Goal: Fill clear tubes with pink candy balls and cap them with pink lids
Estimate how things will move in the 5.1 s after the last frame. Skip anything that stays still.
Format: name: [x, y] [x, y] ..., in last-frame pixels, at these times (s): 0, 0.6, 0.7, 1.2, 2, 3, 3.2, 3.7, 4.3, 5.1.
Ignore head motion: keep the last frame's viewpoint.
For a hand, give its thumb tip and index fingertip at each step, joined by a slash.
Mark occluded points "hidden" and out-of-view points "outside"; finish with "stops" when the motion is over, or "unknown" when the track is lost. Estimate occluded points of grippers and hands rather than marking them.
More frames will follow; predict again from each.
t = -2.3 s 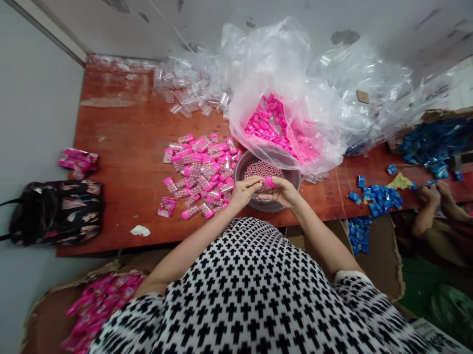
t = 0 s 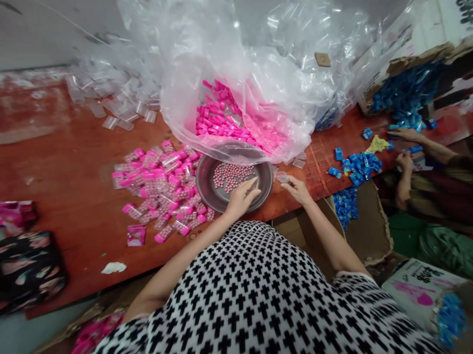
clear plastic tube: [282, 178] [236, 201] [218, 214] [220, 232] [224, 205] [223, 176] [225, 179] [224, 181] [218, 182] [198, 178]
clear plastic tube: [282, 178] [226, 204] [211, 211] outside [206, 216] [182, 192] hidden hidden hidden hidden
left hand: [260, 191]/[259, 178] [199, 201]/[204, 193] [210, 214]/[205, 199] [86, 223]/[127, 227] [210, 204]/[212, 205] [185, 189]/[185, 184] [204, 188]/[203, 181] [222, 184]/[226, 177] [211, 181]/[216, 176] [193, 174]/[200, 171]
right hand: [281, 185]/[279, 179] [240, 209]/[239, 206] [220, 223]/[222, 221] [216, 238]/[223, 243] [225, 206]/[224, 193] [219, 180]/[219, 172] [223, 180]/[223, 174] [226, 187]/[225, 172] [227, 186]/[227, 182] [235, 122]/[236, 124]

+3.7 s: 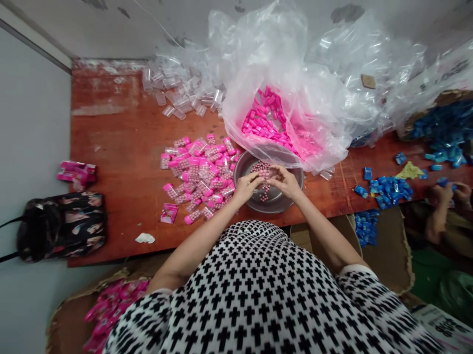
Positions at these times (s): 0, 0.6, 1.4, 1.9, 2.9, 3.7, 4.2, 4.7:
clear plastic tube: [265, 176] [259, 176] [243, 169] [245, 171] [244, 167] [258, 163] [259, 175] [257, 184]
pink lid: hidden hidden hidden hidden [277, 111] [272, 154] [275, 166] [264, 182]
left hand: [264, 178]/[266, 174] [256, 174]/[258, 171] [242, 165]/[244, 164] [242, 167]/[244, 166] [242, 163]/[244, 162] [257, 163]/[259, 158] [260, 178]/[262, 168] [259, 186]/[262, 178]
right hand: [268, 181]/[266, 169] [267, 181]/[265, 178] [276, 126]/[276, 128] [280, 121]/[277, 120] [273, 110]/[276, 115] [266, 163]/[267, 157] [271, 172]/[275, 161] [266, 186]/[266, 181]

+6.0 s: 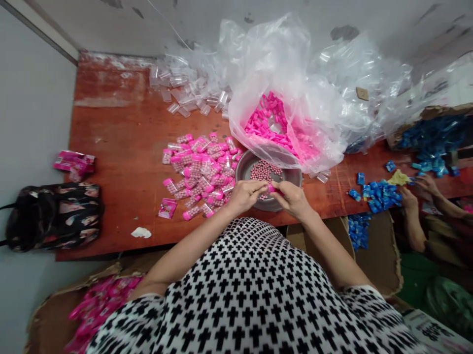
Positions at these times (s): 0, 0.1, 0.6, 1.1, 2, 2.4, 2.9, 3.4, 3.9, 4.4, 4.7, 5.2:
clear plastic tube: [265, 188] [265, 187] [260, 189] [251, 205] [201, 175] hidden hidden hidden hidden hidden hidden hidden
clear plastic tube: hidden hidden hidden [256, 185] [252, 185] [273, 179] [251, 180] [259, 179] [261, 182] [250, 167] [250, 151] [257, 152]
pink lid: [271, 188] [270, 186] [268, 188] [258, 203] [207, 166] hidden hidden hidden hidden hidden hidden hidden
left hand: [268, 190]/[272, 188] [268, 189]/[271, 186] [261, 189]/[262, 185] [252, 204]/[256, 200] [207, 172]/[206, 166] [233, 182]/[235, 174] [239, 187]/[243, 180] [257, 183]/[258, 177] [259, 185]/[260, 180] [248, 164]/[251, 163] [238, 142]/[252, 150] [258, 150]/[259, 148]
right hand: [273, 194]/[269, 189] [271, 192]/[268, 186] [273, 186]/[270, 183] [258, 198]/[257, 201] [252, 188]/[257, 182] [274, 185]/[274, 183] [247, 185]/[245, 178] [262, 185]/[262, 173] [264, 187]/[264, 185] [277, 129]/[272, 130] [283, 128]/[283, 130] [280, 143]/[279, 135]

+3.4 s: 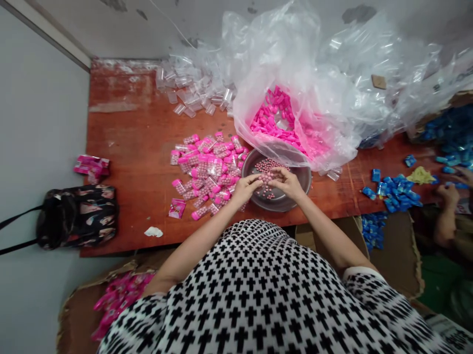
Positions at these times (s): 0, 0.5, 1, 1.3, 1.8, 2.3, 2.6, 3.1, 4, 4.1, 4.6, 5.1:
clear plastic tube: [266, 178] [268, 181] [256, 166] [256, 149] [263, 150] [271, 162] [273, 163] [272, 168] [272, 168] [274, 168] [269, 172] [269, 175]
pink lid: hidden hidden hidden hidden [277, 138] [279, 153] [280, 158] [288, 166] [284, 163] [283, 162] [275, 170] [275, 173]
left hand: [264, 182]/[265, 175] [266, 184]/[266, 178] [254, 163]/[257, 162] [243, 140]/[257, 147] [264, 147]/[266, 146] [270, 161]/[270, 156] [269, 164]/[271, 158] [269, 167]/[271, 161] [268, 171]/[269, 163] [270, 173]/[270, 166] [270, 174]/[271, 168] [273, 176]/[273, 170]
right hand: [269, 184]/[268, 172] [271, 186]/[271, 184] [284, 124]/[279, 126] [290, 123]/[290, 125] [287, 139]/[286, 131] [287, 157]/[279, 148] [284, 162]/[283, 161] [283, 173]/[284, 163] [288, 166]/[283, 158] [286, 167]/[283, 156] [280, 175]/[273, 163] [279, 179]/[274, 171]

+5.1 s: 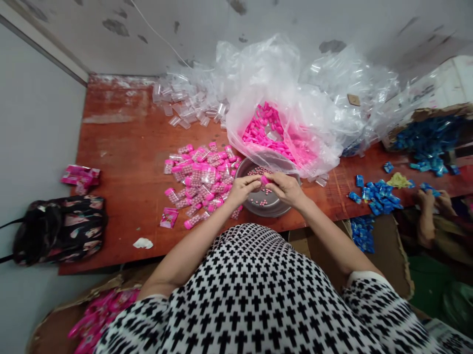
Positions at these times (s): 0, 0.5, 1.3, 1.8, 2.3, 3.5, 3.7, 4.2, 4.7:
clear plastic tube: [259, 182] [259, 184] [239, 180] hidden hidden hidden hidden hidden hidden
pink lid: [265, 180] [268, 183] [247, 178] hidden hidden hidden hidden hidden hidden
clear plastic tube: hidden hidden [332, 177] [326, 177] hidden hidden [253, 176] [258, 181] [258, 175]
left hand: [263, 183]/[262, 177] [261, 186]/[262, 180] [242, 181]/[241, 175] [233, 178]/[230, 171] [252, 191]/[251, 184] [229, 190]/[234, 184] [242, 183]/[243, 174] [255, 185]/[258, 180] [253, 180]/[253, 177]
right hand: [267, 185]/[263, 178] [274, 182]/[270, 177] [272, 184]/[267, 182] [325, 178]/[327, 183] unknown

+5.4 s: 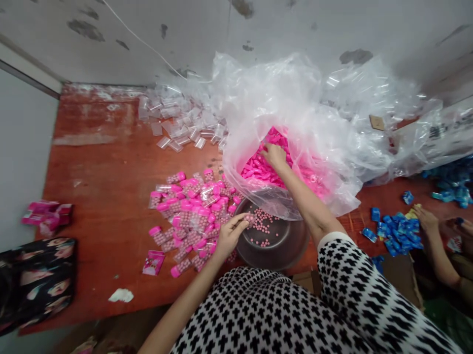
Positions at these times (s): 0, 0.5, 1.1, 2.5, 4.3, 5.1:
clear plastic tube: [248, 219] [271, 222] [271, 253] [269, 279] hidden hidden
pink lid: [263, 148] [280, 216] [278, 250] [276, 276] hidden hidden
left hand: [248, 221]/[250, 215] [267, 225]/[269, 214] [273, 255]/[277, 245] [276, 282]/[279, 271] [244, 244]/[242, 231] [245, 248]/[244, 233]
right hand: [263, 152]/[265, 150] [280, 223]/[277, 210] [280, 260]/[278, 254] [278, 286]/[274, 276] [326, 211]/[328, 212] [275, 233]/[273, 229]

